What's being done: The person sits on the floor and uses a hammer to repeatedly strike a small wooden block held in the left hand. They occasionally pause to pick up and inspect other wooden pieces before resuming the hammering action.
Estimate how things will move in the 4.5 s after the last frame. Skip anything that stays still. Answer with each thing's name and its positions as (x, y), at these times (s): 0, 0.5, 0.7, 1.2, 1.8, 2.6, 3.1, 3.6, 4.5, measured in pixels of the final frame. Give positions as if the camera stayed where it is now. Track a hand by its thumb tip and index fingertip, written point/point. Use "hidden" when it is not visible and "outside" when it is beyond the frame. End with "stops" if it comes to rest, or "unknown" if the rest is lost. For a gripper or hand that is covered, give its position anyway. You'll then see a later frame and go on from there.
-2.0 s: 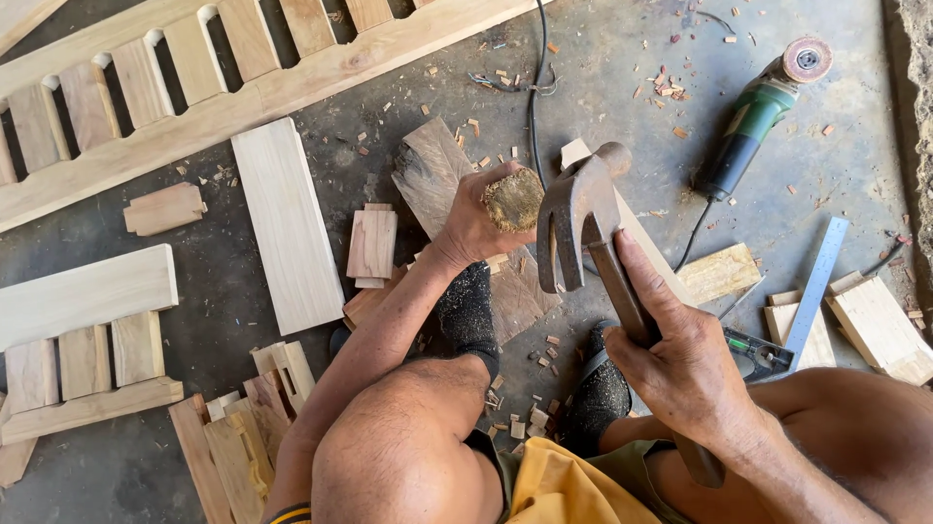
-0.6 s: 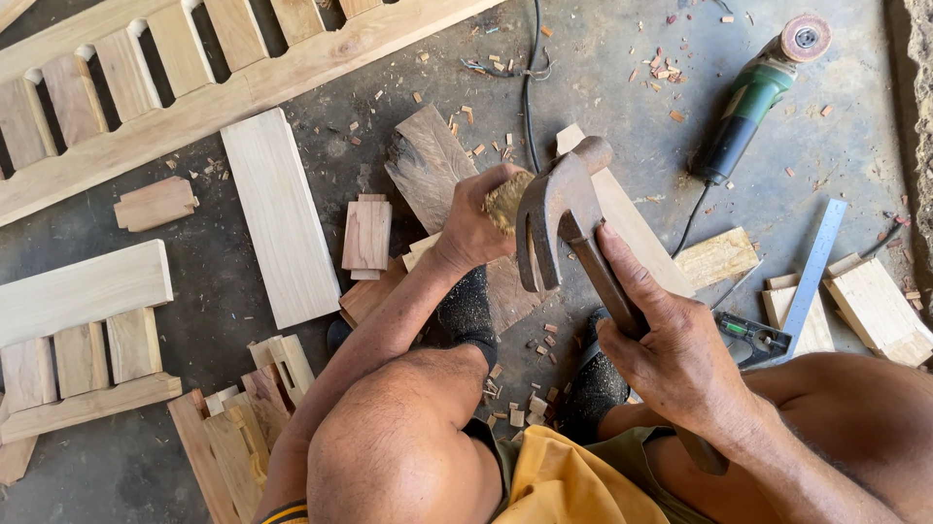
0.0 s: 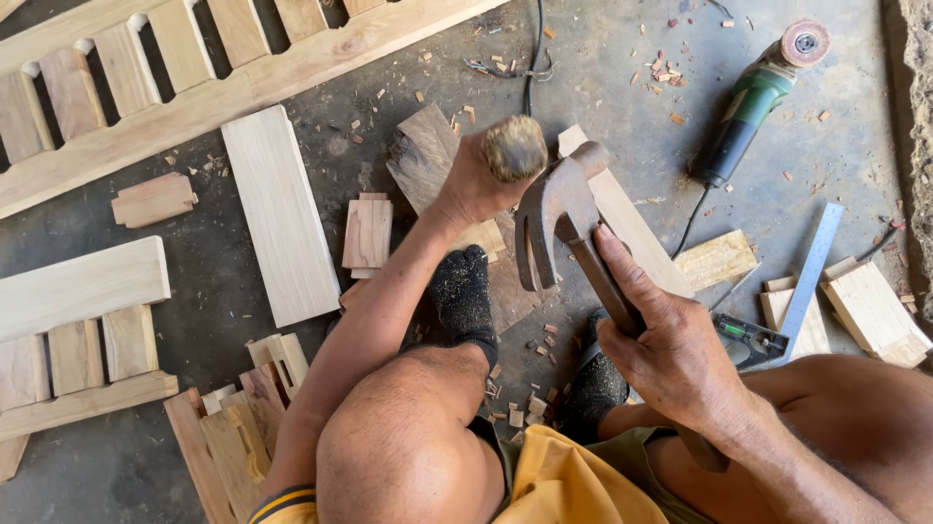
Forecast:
claw hammer: (582, 247) (607, 229) (631, 218) (601, 233) (586, 246) (584, 169) (525, 149) (617, 207) (670, 246)
wooden-handled chisel: (513, 151) (499, 160) (488, 142) (487, 118) (509, 179) (481, 156) (475, 166) (432, 107) (416, 257)
small yellowish tenoned wood block: (478, 240) (478, 240) (478, 240) (478, 240) (478, 240) (478, 240) (478, 240) (478, 240) (460, 250)
left hand: (546, 173)/(540, 153) (532, 176)/(528, 170) (524, 159)/(518, 154) (523, 136)/(515, 138) (550, 205)/(544, 167) (538, 184)/(533, 156) (527, 188)/(512, 164) (459, 135)/(447, 114) (439, 269)/(415, 250)
right hand: (608, 328)/(607, 228) (621, 308)/(642, 205) (628, 299)/(667, 194) (613, 313)/(628, 213) (606, 323)/(614, 225) (605, 262)/(620, 165) (590, 238)/(557, 148) (633, 301)/(644, 187) (651, 320)/(695, 200)

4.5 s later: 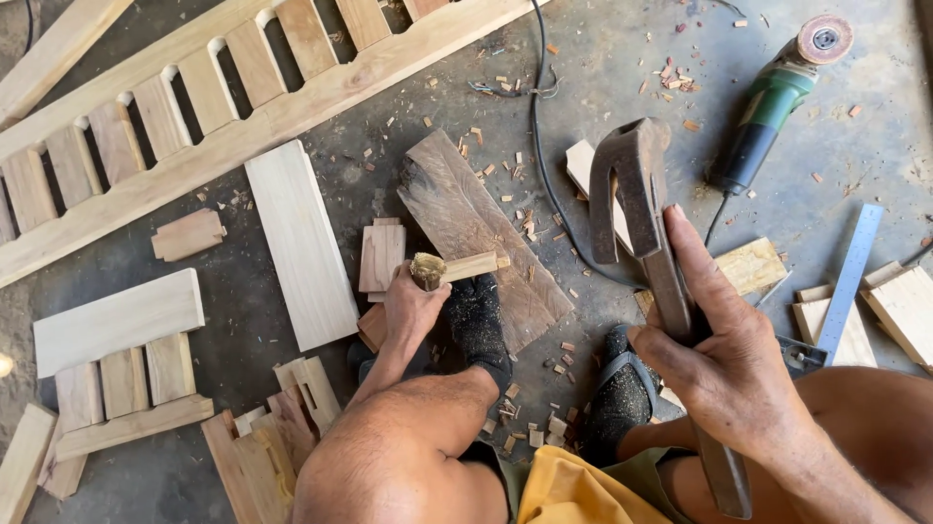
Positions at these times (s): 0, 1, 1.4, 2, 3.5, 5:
claw hammer: (656, 262) (642, 260) (649, 281) (679, 246) (637, 288) (630, 306)
wooden-handled chisel: (426, 275) (419, 296) (369, 295) (241, 354) (149, 446) (192, 411)
small yellowish tenoned wood block: (466, 268) (463, 266) (461, 269) (461, 269) (461, 269) (488, 282)
left hand: (448, 286)/(425, 268) (432, 301)/(422, 285) (412, 270)/(400, 257) (344, 297)/(330, 311) (249, 367)/(246, 353) (347, 275)/(283, 271)
right hand: (642, 337)/(678, 216) (631, 336)/(657, 221) (635, 344)/(660, 228) (664, 321)/(683, 233) (653, 313)/(646, 295) (492, 315)/(504, 249)

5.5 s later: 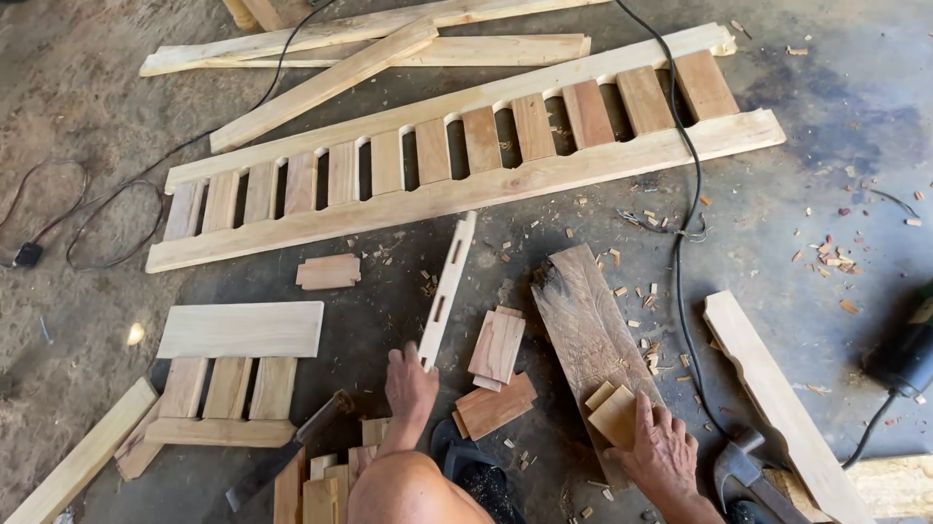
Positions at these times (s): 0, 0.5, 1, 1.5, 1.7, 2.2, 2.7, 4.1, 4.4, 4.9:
small yellowish tenoned wood block: (617, 415) (628, 383) (733, 322) (740, 323) (738, 330) (806, 290) (717, 323) (656, 328) (659, 330) (647, 329)
wide pale board with mortise slots: (448, 291) (472, 281) (581, 323) (591, 342) (594, 346) (591, 347) (580, 368) (537, 361) (534, 365) (535, 369)
left hand: (431, 369)/(407, 342) (414, 351)/(400, 326) (493, 357)/(501, 325) (526, 362)/(528, 329) (553, 363)/(553, 331) (538, 362)/(549, 330) (533, 376)/(543, 352) (584, 377)/(586, 336) (633, 366)/(620, 335) (639, 367)/(619, 347)
right hand: (608, 454)/(644, 389) (615, 419)/(656, 379) (753, 329)/(756, 319) (753, 330)/(777, 327) (750, 333)/(778, 328) (866, 328)/(858, 295) (727, 346)/(752, 330) (680, 357)/(686, 323) (681, 352)/(683, 319) (675, 352)/(678, 311)

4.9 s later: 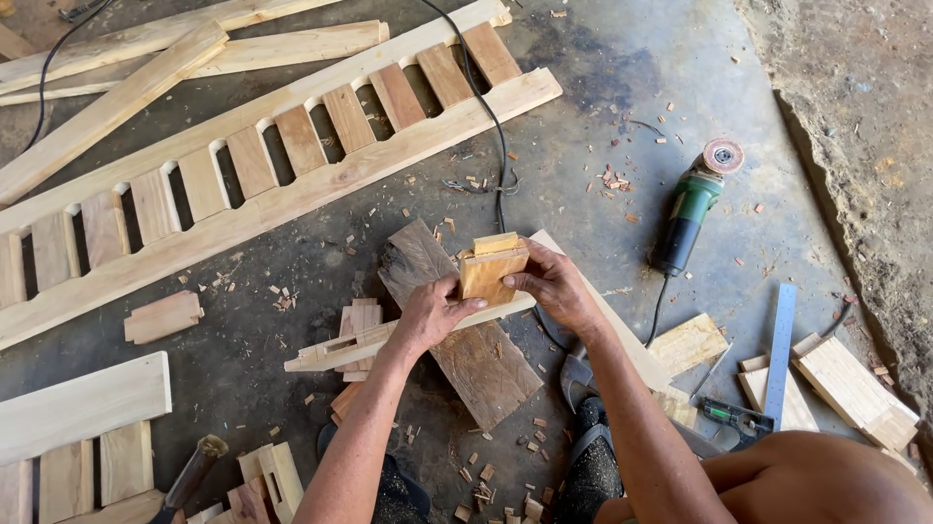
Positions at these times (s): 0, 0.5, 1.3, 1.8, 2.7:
small yellowish tenoned wood block: (493, 271) (488, 269) (478, 270) (410, 250) (419, 331)
wide pale board with mortise slots: (401, 335) (397, 331) (404, 334) (413, 336) (596, 238)
left hand: (485, 304)/(469, 292) (485, 301)/(474, 293) (473, 299)/(467, 290) (401, 274)/(408, 261) (420, 343)/(413, 330)
right hand: (506, 281)/(501, 246) (503, 278)/(504, 234) (557, 346)/(565, 337) (514, 311)/(525, 298) (600, 270)/(612, 290)

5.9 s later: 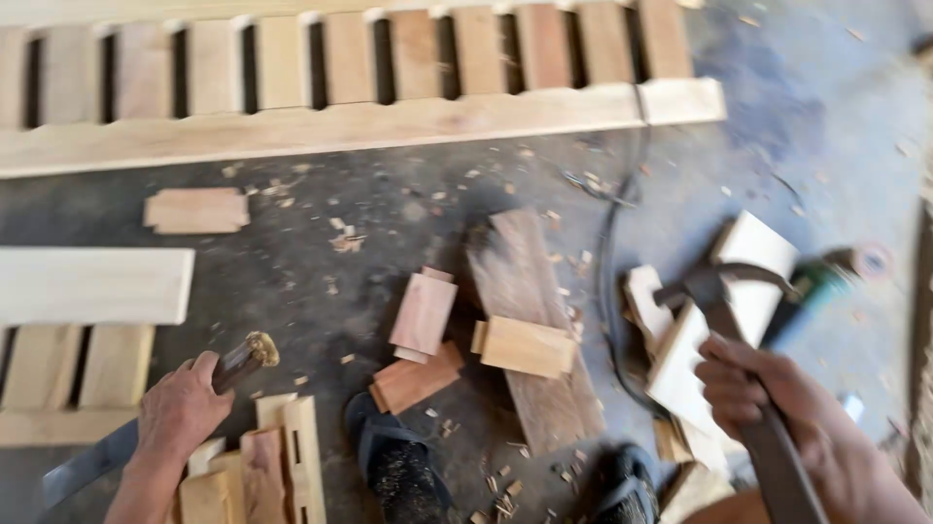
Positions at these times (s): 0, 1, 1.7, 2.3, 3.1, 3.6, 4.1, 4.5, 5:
claw hammer: (729, 338) outside outside outside outside outside outside outside outside
wooden-handled chisel: (168, 412) (502, 366) (491, 379) (484, 375) (739, 349) (683, 329) (748, 374) (734, 393) (723, 386)
small yellowish tenoned wood block: (525, 346) (525, 346) (575, 397) (597, 436) stops
left hand: (227, 393)/(214, 366) (477, 369)/(503, 318) (504, 383)/(508, 372) (497, 379)/(493, 366) (746, 330)/(720, 290) (665, 309)/(642, 266) (763, 411)/(750, 367) (767, 437)/(741, 394) (751, 428)/(733, 389)
right hand: (717, 341)/(732, 360) outside outside outside outside/(930, 505) (900, 520)/(891, 491) (905, 503)/(899, 483) (894, 496)/(881, 477) (887, 494)/(875, 471)

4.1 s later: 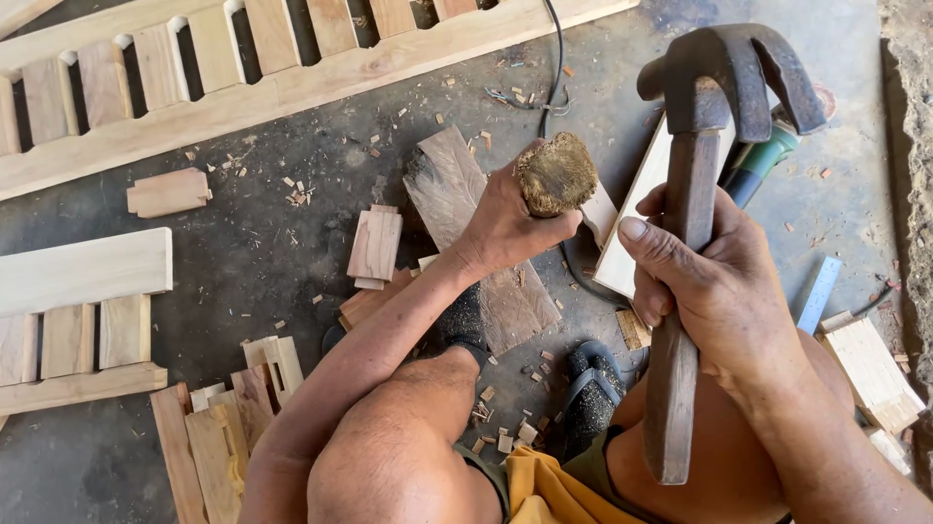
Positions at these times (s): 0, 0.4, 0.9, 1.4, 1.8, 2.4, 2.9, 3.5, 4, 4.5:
claw hammer: (690, 204) (675, 204) (673, 200) (667, 202) (665, 203) (660, 205) (595, 218) (623, 224) (625, 239) (586, 244)
wooden-handled chisel: (553, 178) (545, 199) (538, 198) (538, 199) (540, 208) (540, 174) (509, 180) (522, 203) (513, 221) (452, 137)
left hand: (584, 213)/(573, 180) (587, 234)/(569, 207) (578, 232)/(566, 206) (579, 234)/(565, 208) (579, 243)/(567, 212) (573, 207)/(563, 189) (568, 221)/(560, 193) (567, 232)/(561, 208) (561, 248)/(557, 222) (504, 144)/(483, 131)
right hand: (629, 223)/(642, 217) (617, 218)/(626, 215) (615, 219)/(625, 213) (611, 219)/(621, 213) (608, 219)/(618, 214) (601, 225)/(615, 219) (595, 264)/(622, 236) (645, 272)/(657, 247) (632, 283)/(646, 256) (610, 284)/(627, 255)

